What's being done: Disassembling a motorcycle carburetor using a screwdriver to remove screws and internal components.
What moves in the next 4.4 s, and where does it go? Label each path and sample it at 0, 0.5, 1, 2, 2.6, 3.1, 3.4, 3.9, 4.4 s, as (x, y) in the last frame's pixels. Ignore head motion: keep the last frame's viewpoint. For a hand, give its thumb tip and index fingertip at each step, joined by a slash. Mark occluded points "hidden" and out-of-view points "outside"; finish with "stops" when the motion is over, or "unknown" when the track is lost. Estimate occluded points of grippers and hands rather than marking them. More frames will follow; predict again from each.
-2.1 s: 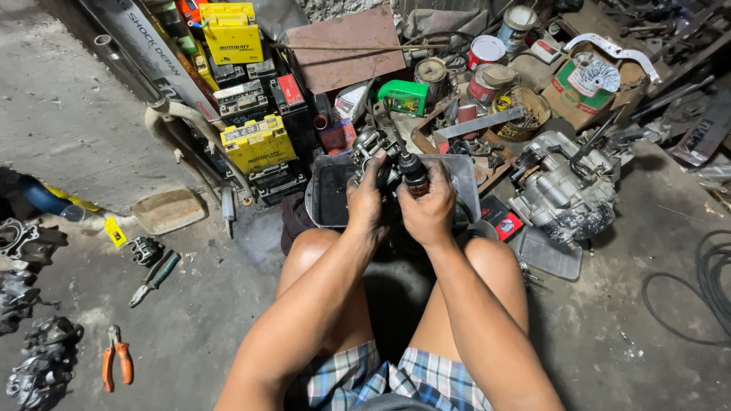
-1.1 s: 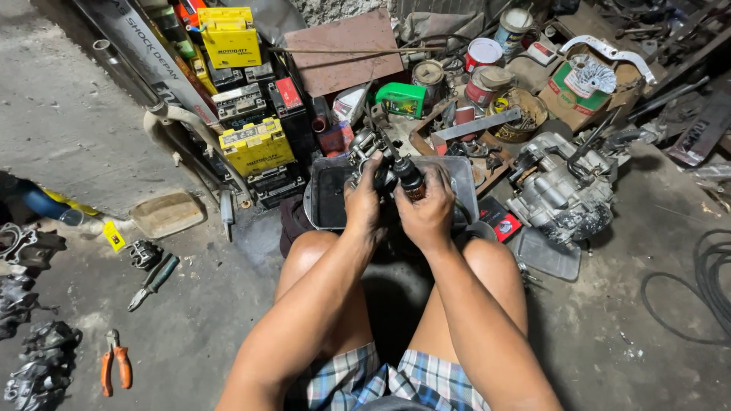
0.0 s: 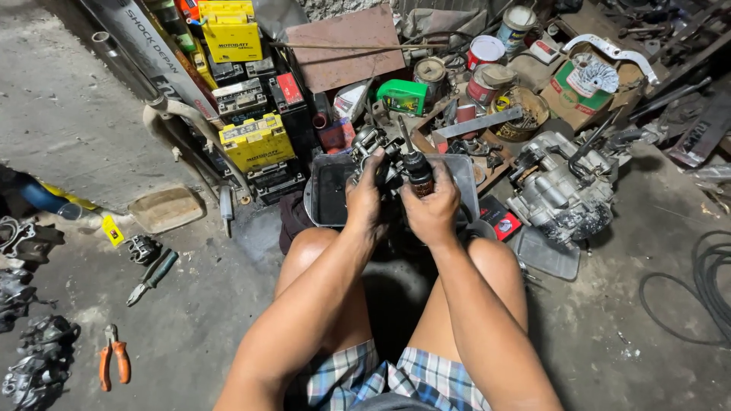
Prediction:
orange and black screwdriver: (416, 163) (453, 145) (440, 156) (455, 139) (432, 147) (449, 145) (452, 146) (448, 150) (435, 154)
left hand: (381, 150)/(366, 170) (377, 152)/(373, 170) (382, 146)/(379, 164) (376, 145)/(372, 163) (370, 150)/(369, 166) (367, 147)/(363, 154) (364, 144)/(359, 152) (364, 145)/(387, 138) (372, 144)/(377, 142)
right hand: (406, 184)/(417, 170) (433, 171)/(444, 165) (431, 184)/(444, 172) (431, 161)/(445, 156) (392, 174)/(416, 161) (414, 164)/(431, 165) (412, 163)/(428, 160) (416, 164)/(426, 173) (426, 159)/(423, 171)

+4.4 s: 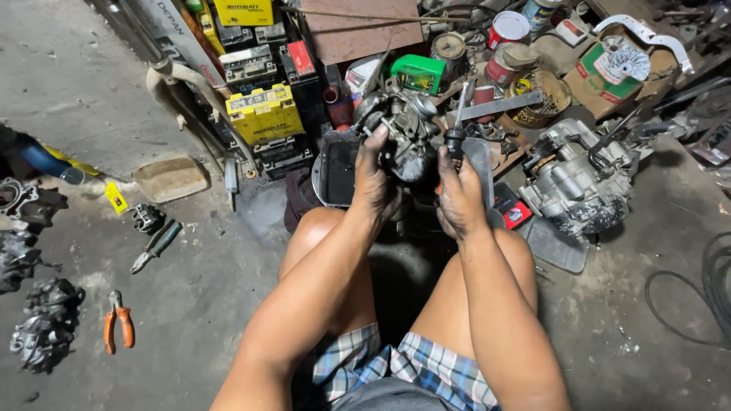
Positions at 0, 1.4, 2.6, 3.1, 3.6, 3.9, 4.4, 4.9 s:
metal motorcycle carburetor: (402, 135) (364, 121) stops
orange and black screwdriver: (456, 135) (431, 158) (430, 156) (429, 159) (429, 166) (431, 167) (434, 164) (435, 156)
left hand: (389, 121)/(393, 119) (329, 104)/(338, 115) (311, 114)/(332, 126) (321, 112)/(332, 135) (349, 100)/(348, 113) (352, 97)/(347, 108) (348, 106)/(341, 117) (345, 115)/(336, 129)
right hand: (445, 140)/(441, 153) (435, 173)/(445, 155) (437, 172)/(446, 153) (439, 167)/(439, 157) (444, 172)/(438, 163) (449, 172)/(441, 160) (456, 166)/(451, 153) (463, 156)/(456, 154)

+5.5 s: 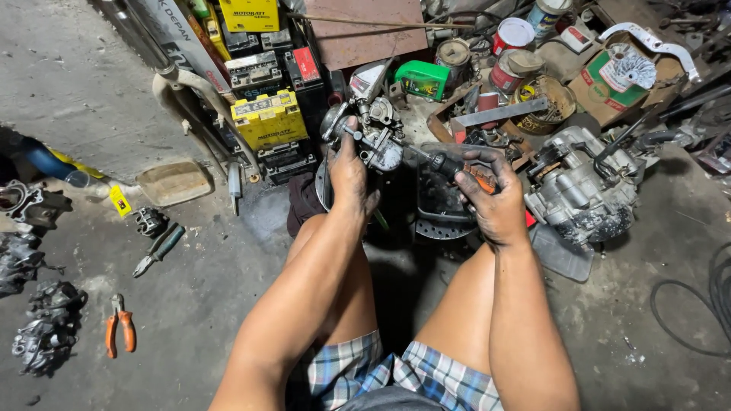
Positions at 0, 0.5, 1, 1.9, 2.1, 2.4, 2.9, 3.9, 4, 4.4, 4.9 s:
right hand: (458, 170)/(467, 153) (474, 161)/(473, 150) (480, 161)/(469, 159) (476, 162)/(466, 157) (471, 166)/(482, 146) (489, 154)/(467, 156) (453, 174)/(467, 151) (465, 166)/(470, 151) (463, 168)/(473, 149) (484, 158)/(467, 154) (474, 164)/(477, 149)

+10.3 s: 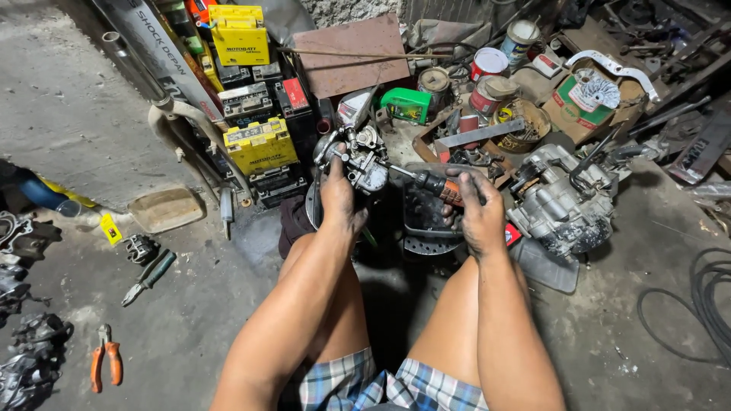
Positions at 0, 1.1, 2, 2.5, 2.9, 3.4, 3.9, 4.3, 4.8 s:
right hand: (457, 175)/(459, 166) (448, 180)/(456, 162) (445, 185)/(463, 159) (461, 175)/(459, 165) (444, 184)/(464, 154) (441, 189)/(465, 153) (449, 181)/(451, 163) (437, 191)/(458, 157) (453, 183)/(463, 161)

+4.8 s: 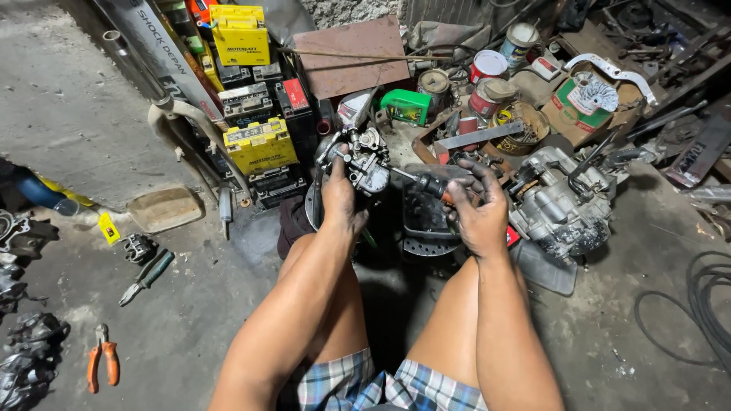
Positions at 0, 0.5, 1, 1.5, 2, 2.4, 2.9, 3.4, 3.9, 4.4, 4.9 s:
left hand: (348, 141)/(347, 152) (347, 140)/(345, 151) (347, 140)/(346, 151) (344, 137)/(342, 152) (345, 141)/(342, 156) (346, 141)/(344, 152) (342, 150)/(339, 166) (346, 142)/(339, 163) (339, 152)/(339, 164) (346, 143)/(347, 153) (344, 145)/(344, 157)
right hand: (454, 185)/(464, 163) (466, 176)/(460, 169) (434, 194)/(450, 166) (433, 197)/(454, 163) (440, 192)/(436, 179) (436, 195)/(455, 168) (440, 189)/(463, 156) (446, 186)/(465, 158) (461, 174)/(454, 164) (459, 184)/(470, 159) (449, 188)/(469, 156)

